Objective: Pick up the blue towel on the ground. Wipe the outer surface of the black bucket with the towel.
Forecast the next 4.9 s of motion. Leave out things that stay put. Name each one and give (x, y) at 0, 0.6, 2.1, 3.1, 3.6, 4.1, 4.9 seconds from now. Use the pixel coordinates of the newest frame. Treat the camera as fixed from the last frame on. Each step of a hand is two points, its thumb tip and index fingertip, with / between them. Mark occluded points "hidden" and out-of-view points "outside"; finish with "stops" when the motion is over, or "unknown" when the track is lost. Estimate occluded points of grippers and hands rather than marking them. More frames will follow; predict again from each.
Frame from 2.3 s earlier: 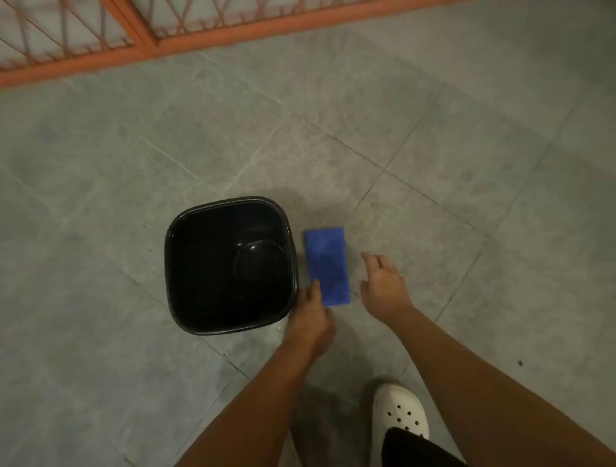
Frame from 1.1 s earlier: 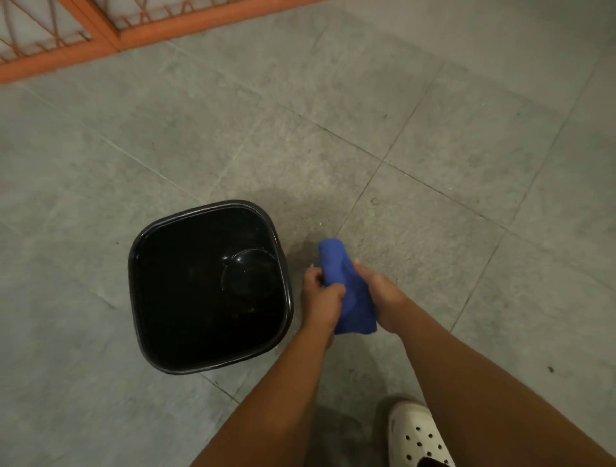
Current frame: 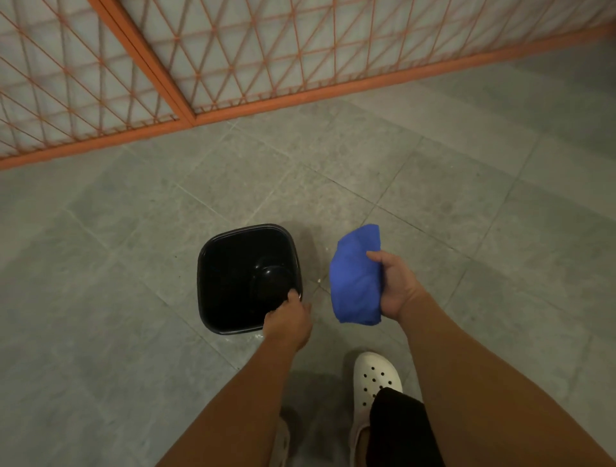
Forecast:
blue towel: (356, 276) (333, 296) (309, 298) (299, 283) (303, 290) (307, 288) (289, 286)
black bucket: (249, 278) (233, 272) (254, 291) stops
left hand: (306, 300)/(293, 293) (241, 269)/(239, 276) (229, 265)/(223, 255) (231, 272)/(227, 263) (233, 268)/(230, 261) stops
right hand: (364, 258)/(349, 258) (339, 275)/(335, 276) (307, 295)/(318, 282) (298, 294)/(303, 279) (302, 287)/(308, 273) (308, 286)/(315, 274) (287, 299)/(295, 284)

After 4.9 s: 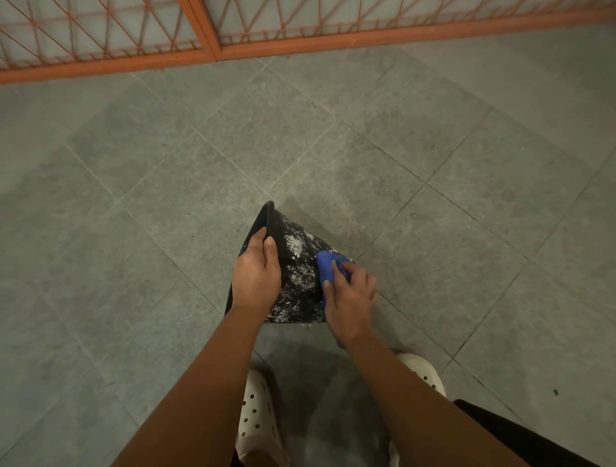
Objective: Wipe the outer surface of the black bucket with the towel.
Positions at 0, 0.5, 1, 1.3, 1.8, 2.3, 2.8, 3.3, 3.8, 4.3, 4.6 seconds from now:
blue towel: (329, 267) (319, 265) (325, 263) (313, 271) (310, 263) (327, 268) (326, 262) (319, 258) (299, 266) (291, 256) (309, 254)
left hand: (267, 237)/(262, 225) (264, 239)/(263, 232) (270, 233)/(268, 226) (272, 238)/(272, 228) (278, 250)/(269, 232) (279, 248)/(271, 231) (285, 247)/(276, 230) (283, 246)/(275, 227) (279, 245)/(273, 227) (281, 247)/(279, 229) (279, 249)/(285, 232)
right hand: (327, 282)/(336, 266) (325, 276)/(330, 253) (327, 276)/(335, 254) (313, 287)/(321, 259) (314, 277)/(320, 253) (330, 270)/(336, 251) (325, 273)/(334, 253) (325, 272)/(328, 247) (302, 285)/(309, 254) (297, 270)/(296, 245) (314, 270)/(315, 253)

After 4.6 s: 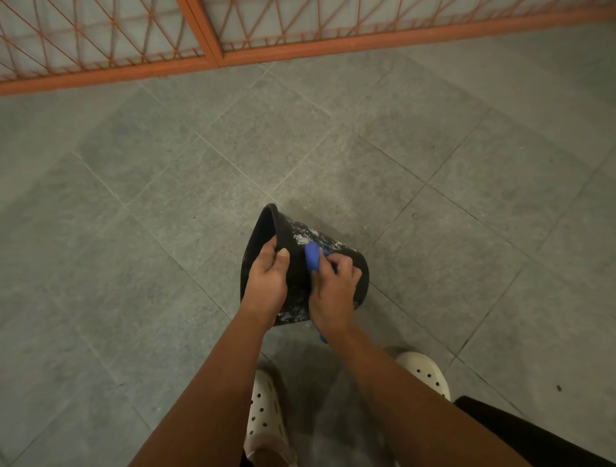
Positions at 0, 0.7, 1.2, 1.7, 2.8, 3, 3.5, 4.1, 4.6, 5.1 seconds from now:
blue towel: (313, 256) (324, 258) (344, 265) (347, 265) (291, 252) (297, 257) (296, 250) (321, 251) (301, 259) (302, 253)
left hand: (284, 251)/(289, 234) (276, 255)/(281, 237) (271, 249)/(275, 245) (265, 254)/(269, 250) (269, 248)/(285, 236) (275, 249)/(288, 239) (277, 252)/(288, 242) (277, 250)/(284, 243) stops
right hand: (317, 271)/(319, 255) (331, 270)/(329, 250) (346, 275)/(349, 258) (350, 274)/(354, 257) (305, 274)/(299, 241) (289, 271)/(291, 254) (281, 266)/(291, 264) (324, 268)/(326, 245) (307, 283)/(303, 254) (314, 271)/(310, 240)

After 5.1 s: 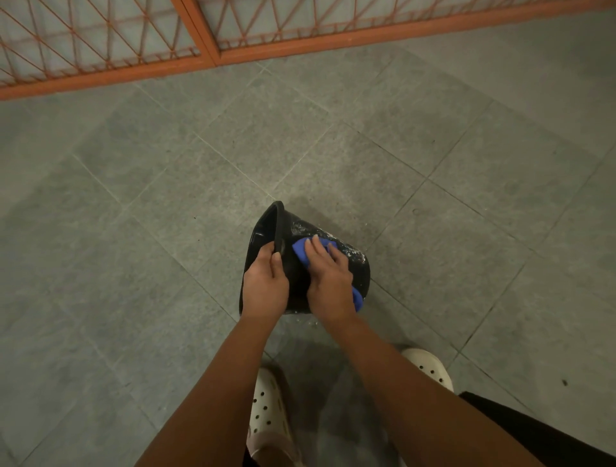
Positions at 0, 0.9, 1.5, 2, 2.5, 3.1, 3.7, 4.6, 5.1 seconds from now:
blue towel: (302, 251) (308, 247) (333, 252) (335, 256) (330, 256) (338, 253) (353, 288) (309, 252) (305, 247)
left hand: (274, 252)/(280, 243) (271, 253)/(277, 248) (273, 254)/(278, 247) (273, 254)/(275, 241) (272, 253)/(269, 233) (271, 253)/(269, 233) (266, 260)/(270, 241) (273, 249)/(278, 225) (284, 251)/(288, 229)
right hand: (314, 269)/(310, 238) (319, 262)/(314, 250) (336, 271)/(343, 246) (341, 277)/(344, 246) (341, 275)/(345, 243) (346, 266)/(348, 241) (356, 270)/(361, 247) (325, 268)/(309, 245) (318, 268)/(312, 237)

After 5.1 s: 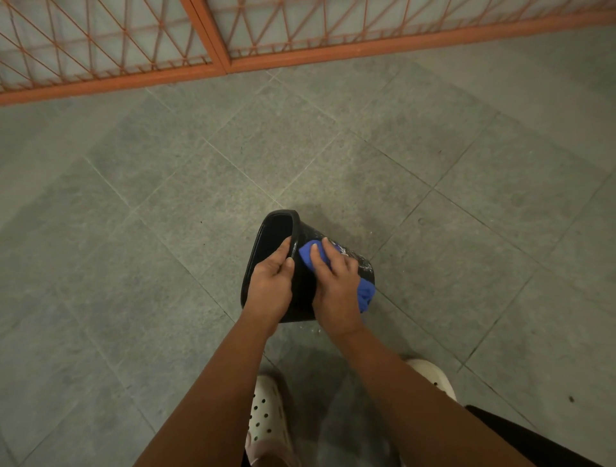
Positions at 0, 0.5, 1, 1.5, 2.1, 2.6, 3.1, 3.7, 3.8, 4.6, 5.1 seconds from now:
blue towel: (311, 255) (313, 243) (306, 246) (315, 242) (335, 261) (319, 258) (325, 261) (345, 269) (343, 270) (350, 268) (349, 305)
black bucket: (303, 271) (303, 269) (302, 274) (305, 275) (308, 280) (306, 281) (307, 280) (301, 285) (300, 284) (297, 278) (296, 279)
left hand: (290, 259)/(295, 236) (289, 262)/(293, 238) (286, 262)/(285, 231) (288, 263)/(288, 229) (290, 266)/(288, 239) (287, 266)/(288, 238) (288, 266)/(293, 244) (280, 267)/(284, 252) (279, 267)/(283, 251) (272, 265)/(277, 248) (273, 266)/(283, 263)
right hand: (323, 276)/(317, 245) (318, 262)/(316, 232) (312, 257)/(308, 233) (323, 251)/(321, 230) (339, 276)/(341, 257) (323, 272)/(324, 250) (330, 276)/(330, 256) (349, 282)/(353, 261) (345, 282)/(351, 263) (349, 280)/(356, 263) (357, 272)/(360, 264)

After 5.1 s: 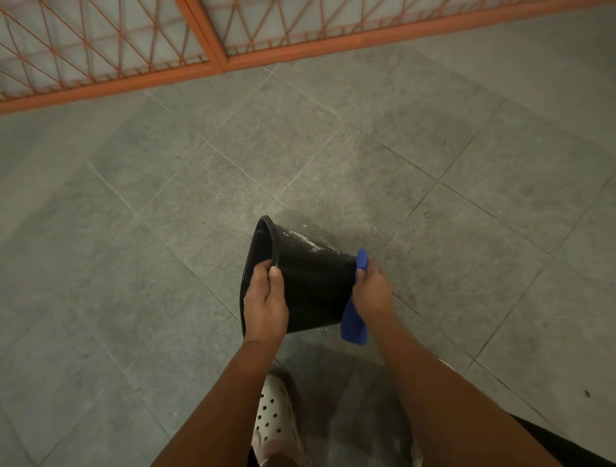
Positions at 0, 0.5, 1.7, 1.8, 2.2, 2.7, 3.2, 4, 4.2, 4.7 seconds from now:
blue towel: (355, 303) (363, 290) (359, 275) (349, 269) (349, 277) (338, 265) (338, 263) (332, 274) (329, 260) (327, 260)
left hand: (276, 267)/(286, 263) (271, 264)/(278, 252) (278, 275)/(289, 270) (275, 276)/(285, 270) (277, 272)/(287, 266) (279, 271)/(286, 265) (277, 268)/(286, 263) (280, 258)/(290, 251) stops
right hand: (362, 269)/(365, 261) (365, 274)/(373, 257) (353, 288)/(366, 272) (347, 284)/(355, 263) (350, 291)/(353, 268) (342, 279)/(341, 259) (336, 279)/(336, 266) (326, 290)/(326, 270) (331, 271)/(333, 249) (329, 272)/(330, 253)

